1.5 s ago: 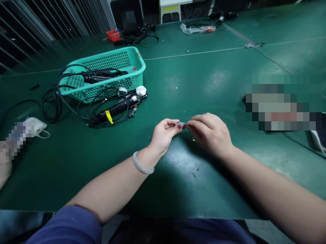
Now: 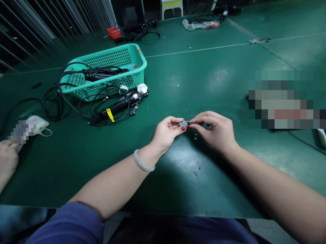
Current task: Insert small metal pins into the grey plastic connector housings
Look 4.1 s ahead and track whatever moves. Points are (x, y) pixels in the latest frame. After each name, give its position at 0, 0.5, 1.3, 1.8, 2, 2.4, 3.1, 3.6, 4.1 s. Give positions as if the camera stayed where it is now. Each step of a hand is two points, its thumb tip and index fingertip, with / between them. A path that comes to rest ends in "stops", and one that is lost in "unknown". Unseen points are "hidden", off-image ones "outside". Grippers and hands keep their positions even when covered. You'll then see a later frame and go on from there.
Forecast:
small rectangular metal clip: (196, 136) (196, 136) (195, 135) (188, 131) (189, 132) (188, 132) (189, 131) (189, 131) (189, 126)
right hand: (190, 124)/(189, 124) (192, 123)/(189, 125) (192, 137)/(197, 134) (192, 130)/(186, 132) (194, 129)/(189, 131) (190, 129)/(188, 133) (197, 128)/(185, 131) (196, 127)/(195, 131) (197, 123)/(192, 127)

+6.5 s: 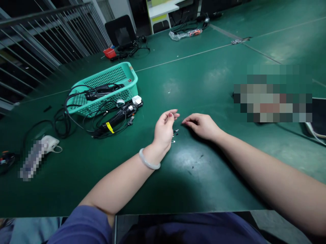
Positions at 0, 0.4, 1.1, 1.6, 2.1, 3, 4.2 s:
grey plastic connector housing: (158, 131) (168, 125) (176, 127) (176, 126) (176, 126) (168, 123) (181, 132)
left hand: (172, 114)/(177, 112) (166, 120)/(168, 119) (179, 127)/(177, 121) (182, 131)/(178, 120) (181, 130)/(179, 121) (168, 123)/(167, 118) (179, 127)/(179, 128)
right hand: (186, 123)/(182, 124) (178, 130)/(174, 129) (178, 124)/(179, 123) (178, 125)/(179, 125) (178, 126)/(180, 126) (178, 129)/(177, 132) (184, 123)/(182, 128)

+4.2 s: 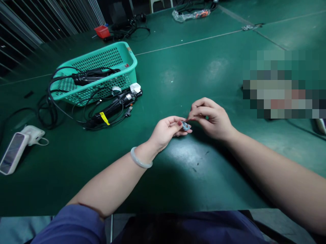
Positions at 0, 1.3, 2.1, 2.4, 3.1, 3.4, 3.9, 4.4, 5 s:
grey plastic connector housing: (186, 126) (177, 120) (177, 117) (178, 118) (179, 120) (180, 121) (176, 116) stops
small rectangular metal clip: (176, 136) (176, 136) (176, 136) (176, 136) (176, 136) (176, 136) (176, 136) (177, 137) (182, 131)
left hand: (184, 120)/(185, 121) (185, 123)/(179, 116) (177, 116)/(174, 114) (182, 118)/(176, 116) (183, 119)/(178, 117) (181, 120)/(179, 118) (173, 116)/(174, 114) stops
right hand: (191, 116)/(188, 121) (181, 118)/(179, 117) (188, 120)/(185, 123) (186, 118)/(183, 120) (186, 119)/(181, 123) (183, 121)/(183, 121) (188, 120)/(185, 118) (182, 132)/(177, 136) (186, 131)/(185, 132)

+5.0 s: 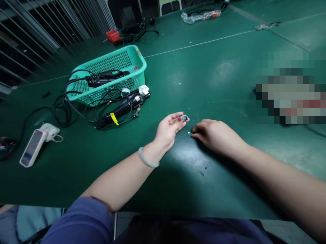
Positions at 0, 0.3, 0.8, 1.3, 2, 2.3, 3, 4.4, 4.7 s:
grey plastic connector housing: (184, 118) (184, 118) (191, 123) (191, 125) (170, 120) (136, 135) (146, 138) (187, 121) (191, 122)
small rectangular metal clip: (190, 134) (188, 132) (196, 122) (195, 125) hidden hidden (195, 131) stops
left hand: (182, 118)/(182, 115) (183, 118)/(183, 114) (193, 125)/(190, 118) (196, 128)/(193, 121) (167, 119)/(170, 114) (136, 131)/(139, 127) (143, 135)/(144, 132) (187, 122)/(190, 113) (195, 126)/(195, 114)
right hand: (193, 133)/(192, 134) (194, 131)/(194, 134) (204, 118)/(200, 121) (202, 122)/(197, 125) (195, 118)/(193, 121) (195, 118)/(194, 121) (194, 119)/(193, 122) (195, 120)/(195, 120) (193, 121)/(196, 124)

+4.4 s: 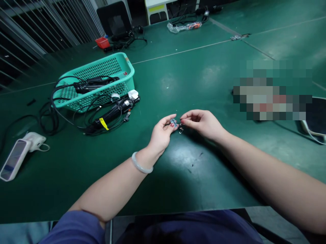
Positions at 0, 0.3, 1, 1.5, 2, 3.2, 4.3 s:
left hand: (174, 124)/(176, 115) (181, 127)/(181, 116) (180, 126)/(180, 116) (181, 128)/(181, 114) (182, 127)/(181, 113) (183, 127)/(182, 118) (173, 120)/(168, 119)
right hand: (180, 122)/(181, 122) (179, 123)/(183, 125) (180, 123)/(180, 123) (180, 122)/(182, 125) (180, 121)/(182, 123) (179, 121)/(181, 123) (185, 126)/(182, 130)

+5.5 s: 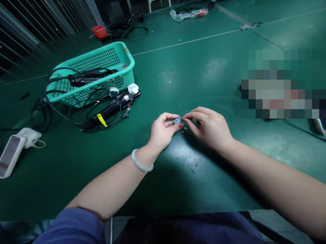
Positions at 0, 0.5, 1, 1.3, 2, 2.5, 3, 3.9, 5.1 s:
grey plastic connector housing: (177, 121) (171, 115) (174, 118) (175, 120) (170, 115) (175, 118) (176, 121) (174, 118) (175, 118)
tiny metal pin: hidden (176, 123) (180, 118) hidden hidden hidden hidden hidden hidden
left hand: (184, 123)/(177, 117) (175, 116)/(170, 111) (181, 121)/(172, 112) (183, 123)/(173, 113) (172, 116)/(166, 111) (180, 121)/(173, 114) (184, 125)/(176, 115) (178, 119)/(173, 113) (179, 120)/(173, 114)
right hand: (186, 119)/(183, 120) (178, 126)/(178, 127) (184, 118)/(181, 119) (184, 120)/(183, 122) (178, 122)/(178, 123) (188, 114)/(185, 117) (183, 118)/(180, 119) (191, 120)/(188, 124) (186, 126)/(186, 126)

